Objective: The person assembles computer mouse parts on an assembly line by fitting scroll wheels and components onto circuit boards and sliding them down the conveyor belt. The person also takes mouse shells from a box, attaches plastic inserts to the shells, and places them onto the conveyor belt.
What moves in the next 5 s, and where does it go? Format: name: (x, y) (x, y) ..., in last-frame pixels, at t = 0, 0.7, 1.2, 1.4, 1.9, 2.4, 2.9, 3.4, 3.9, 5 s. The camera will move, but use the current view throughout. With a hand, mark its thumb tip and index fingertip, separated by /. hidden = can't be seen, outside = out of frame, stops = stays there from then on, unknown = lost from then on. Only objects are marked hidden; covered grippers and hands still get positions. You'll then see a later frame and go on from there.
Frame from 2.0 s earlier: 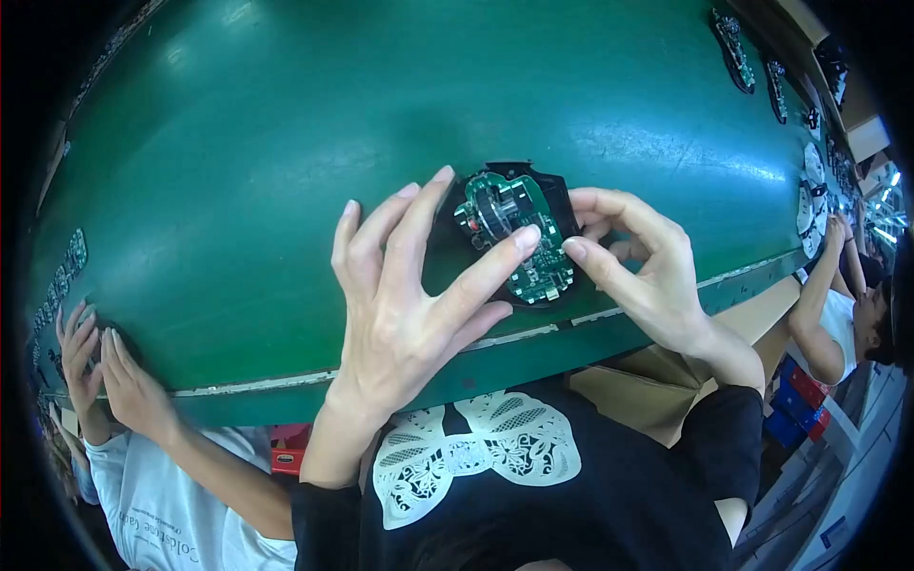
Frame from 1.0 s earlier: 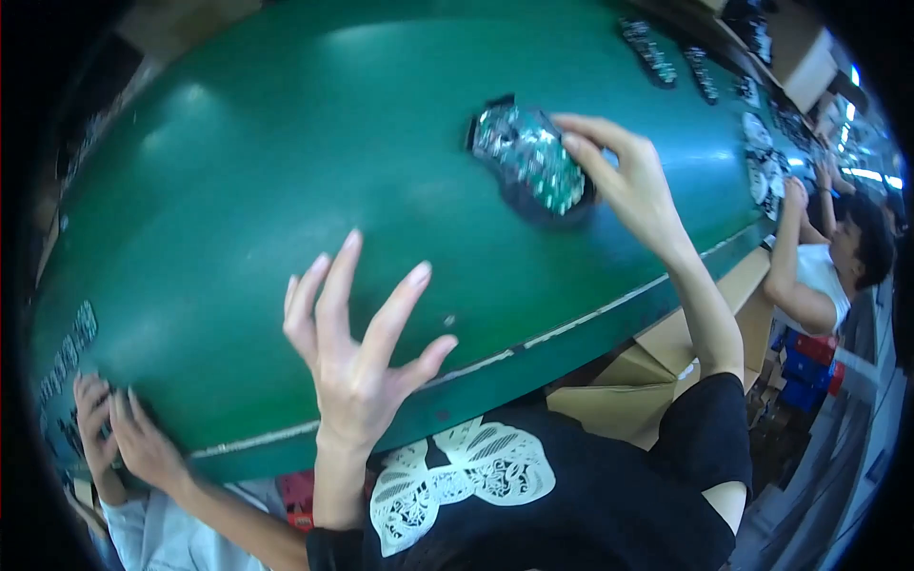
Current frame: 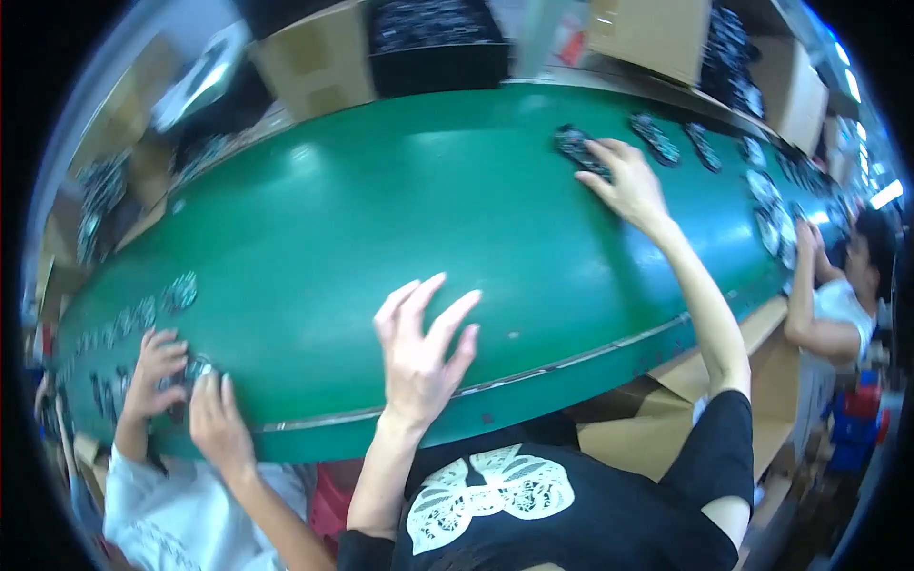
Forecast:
black mouse base with green circuit board: (583, 151) (610, 147) stops
white mouse shell: hidden hidden hidden hidden hidden (653, 339) (579, 250) (543, 226) (499, 208) (435, 250)
black plastic shell insert: hidden hidden hidden hidden hidden hidden hidden (715, 36) hidden (570, 259)
left hand: (460, 331)/(468, 298) (480, 341)/(465, 339) (425, 306)/(427, 298) (408, 301)/(412, 293) (485, 292)/(485, 284) (634, 375)/(641, 297) (592, 280)/(558, 241) (559, 261)/(520, 214) (529, 242)/(499, 188) (436, 278)/(438, 217)
right hand: (579, 177)/(587, 144) (749, 279)/(751, 266) (688, 382)/(693, 375) (679, 348)/(689, 341) (739, 364)/(734, 361) (685, 319)/(669, 309) (676, 33)/(682, 37) (714, 27)/(710, 27) (591, 198)/(609, 195) (547, 312)/(576, 213)

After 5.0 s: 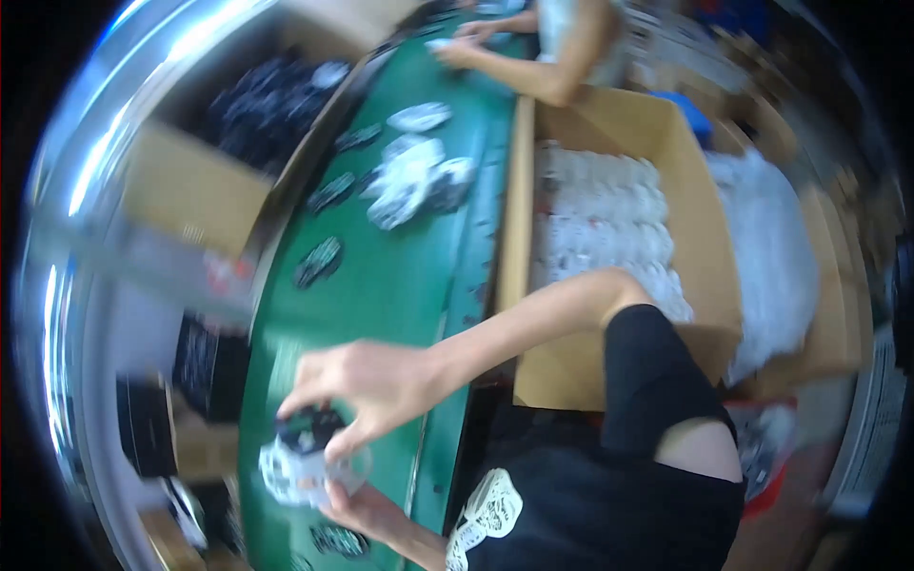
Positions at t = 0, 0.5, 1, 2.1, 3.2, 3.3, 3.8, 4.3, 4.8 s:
white mouse shell: (307, 471) (347, 412) (360, 393) (359, 434) (368, 428) (379, 426) (404, 439) (385, 437) (383, 444)
black plastic shell insert: (310, 427) (372, 386) (379, 379) (372, 415) (380, 418) (398, 427) (432, 434) (424, 414) (429, 435)
left hand: (316, 484)/(295, 454) (348, 441)/(311, 453) (370, 455)/(321, 451) (313, 472)/(321, 453) (352, 466)/(307, 450) (362, 472)/(314, 457) (388, 477)/(346, 466) (386, 450)/(347, 460) (392, 459)/(353, 472)
right hand: (338, 454)/(282, 413) (360, 465)/(286, 420) (359, 459)/(292, 411) (361, 475)/(293, 433) (361, 452)/(306, 429) (363, 457)/(303, 447) (384, 457)/(342, 455) (375, 458)/(338, 439) (375, 462)/(335, 445)

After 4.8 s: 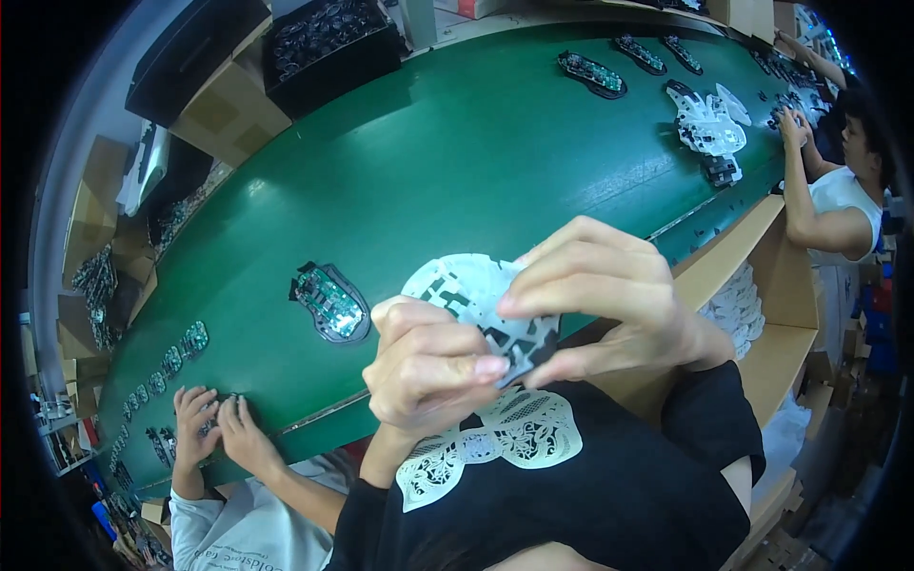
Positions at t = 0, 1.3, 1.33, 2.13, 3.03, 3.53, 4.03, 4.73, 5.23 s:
white mouse shell: (474, 307) (616, 153) stops
black plastic shell insert: (537, 350) (603, 133) stops
black mouse base with green circuit board: (330, 301) (330, 301) (330, 301) (355, 282) (384, 262) (363, 260) stops
left hand: (517, 360)/(491, 358) (309, 318)/(299, 296) (305, 321)/(295, 299) (377, 313)/(360, 278) (367, 289)/(363, 273) (328, 318)/(315, 298) (316, 329)/(305, 310) (312, 324)/(302, 308) (315, 322)/(279, 283)
right hand: (521, 363)/(506, 302) (619, 123)/(613, 113) (625, 126)/(620, 115) (620, 186)/(641, 141) (454, 56)/(443, 47) (322, 56)/(332, 21) (328, 39)/(332, 24) (296, 53)/(302, 53) (347, 297)/(337, 290)

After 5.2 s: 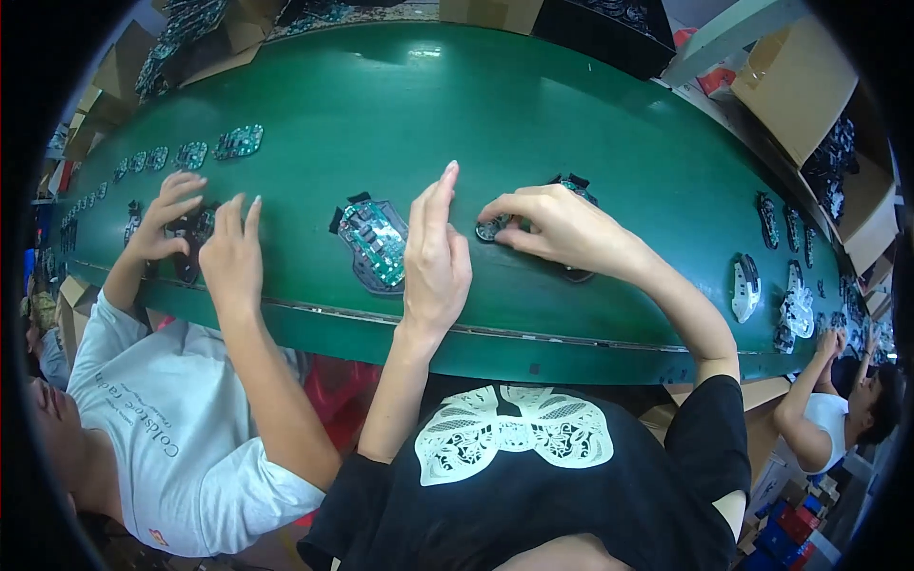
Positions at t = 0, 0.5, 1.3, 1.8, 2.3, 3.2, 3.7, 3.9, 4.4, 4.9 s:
black mouse base with green circuit board: (574, 226) (580, 229) (579, 260) (586, 265) (589, 263) (592, 267) (592, 271) (591, 277) (602, 284) (602, 287)
black scroll wheel: hidden (640, 229) (643, 246) (585, 234) (589, 234) (590, 240) (581, 250) (570, 267) (584, 279) (582, 281)
black scroll wheel: (488, 230) hidden hidden (505, 249) stops
left hand: (440, 232)/(447, 167) (543, 257)/(568, 214) (552, 312)/(587, 267) (557, 309)/(588, 273) (561, 304)/(583, 270) (554, 314)/(590, 273) (543, 325)/(597, 268) (554, 320)/(593, 275) (554, 298)/(604, 286) (556, 307)/(601, 291)
right hand: (500, 236)/(489, 221) (633, 243)/(618, 228) (635, 257)/(633, 230) (580, 244)/(595, 228) (600, 249)/(593, 218) (635, 279)/(633, 262) (603, 320)/(616, 294) (612, 322)/(623, 298) (623, 317)/(630, 303) (623, 318)/(631, 305)

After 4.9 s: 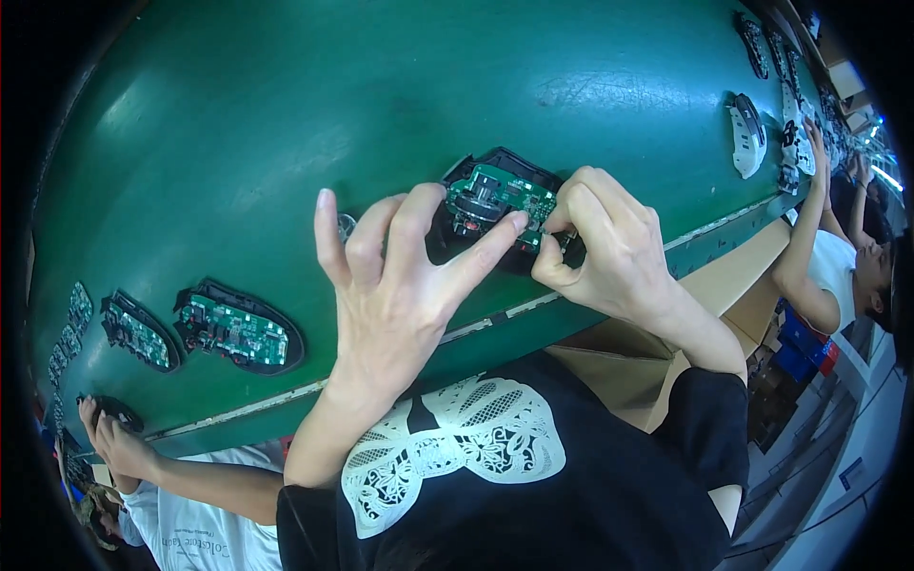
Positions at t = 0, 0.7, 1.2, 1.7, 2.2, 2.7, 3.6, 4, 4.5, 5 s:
black mouse base with green circuit board: (506, 211) (514, 209) (514, 210) (511, 209) (508, 211) (510, 218) (695, 4) (697, 3) (720, 14) (720, 14)
black mouse base with green circuit board: (238, 325) (238, 325) (238, 325) (238, 325) (238, 325) (238, 325) (238, 325) (238, 325) (309, 276) (364, 243)
black scroll wheel: (346, 228) (346, 228) (346, 228) (346, 228) (346, 228) (346, 228) (346, 228) (346, 228) (346, 228) (451, 173)
left hand: (449, 258)/(506, 222) (447, 259)/(512, 221) (444, 261)/(512, 219) (437, 257)/(515, 213) (434, 260)/(514, 214) (447, 253)/(519, 212) (250, 294)/(193, 248) (264, 294)/(217, 246) (303, 320)/(242, 263) (376, 301)/(358, 237)
right hand: (558, 236)/(563, 226) (567, 235)/(583, 225) (561, 244)/(571, 229) (558, 229)/(571, 231) unknown

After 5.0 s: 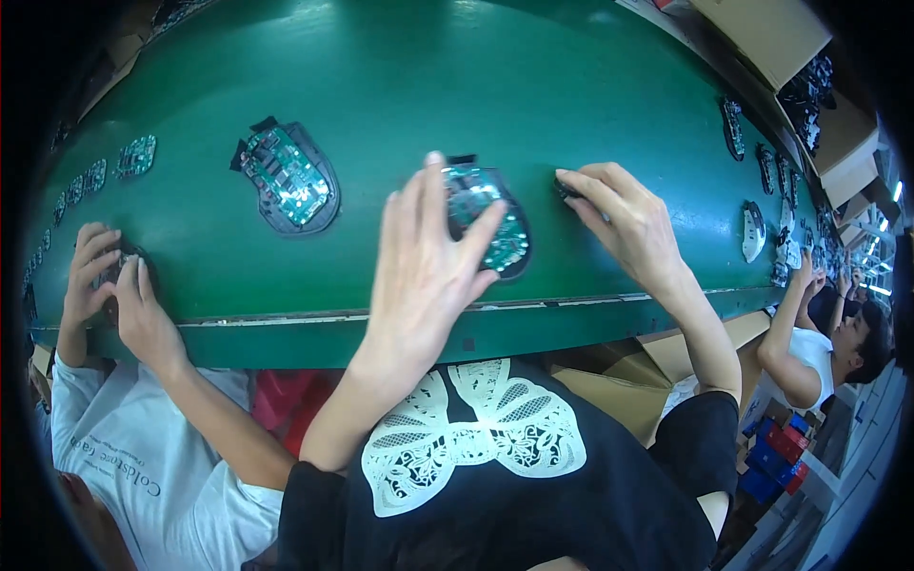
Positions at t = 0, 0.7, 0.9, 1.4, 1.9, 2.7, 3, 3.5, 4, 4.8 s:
black mouse base with green circuit board: (483, 218) (540, 234) (540, 235) (547, 236) (542, 234) (536, 246) (535, 249) (545, 242) (681, 129) (729, 97)
black mouse base with green circuit board: (287, 176) (287, 176) (287, 176) (287, 176) (287, 176) (287, 176) (287, 176) (287, 176) (287, 176) (464, 155)
black scroll wheel: (566, 187) (538, 202) (535, 200) (537, 199) (540, 201) (515, 229) (514, 238) (522, 228) hidden hidden
left hand: (468, 273)/(494, 204) (507, 266)/(532, 240) (504, 267)/(533, 243) (515, 265)/(537, 246) (518, 266)/(531, 246) (499, 283)/(540, 252) (496, 290)/(543, 260) (503, 283)/(552, 246) (369, 225)/(371, 135) (441, 247)/(467, 175)
right hand: (572, 205)/(559, 176) (540, 223)/(539, 185) (539, 225)/(535, 182) (561, 229)/(534, 179) (566, 250)/(547, 194) (581, 276)/(588, 269) (571, 276)/(581, 269) (557, 298)/(576, 257) (668, 165)/(686, 147) outside

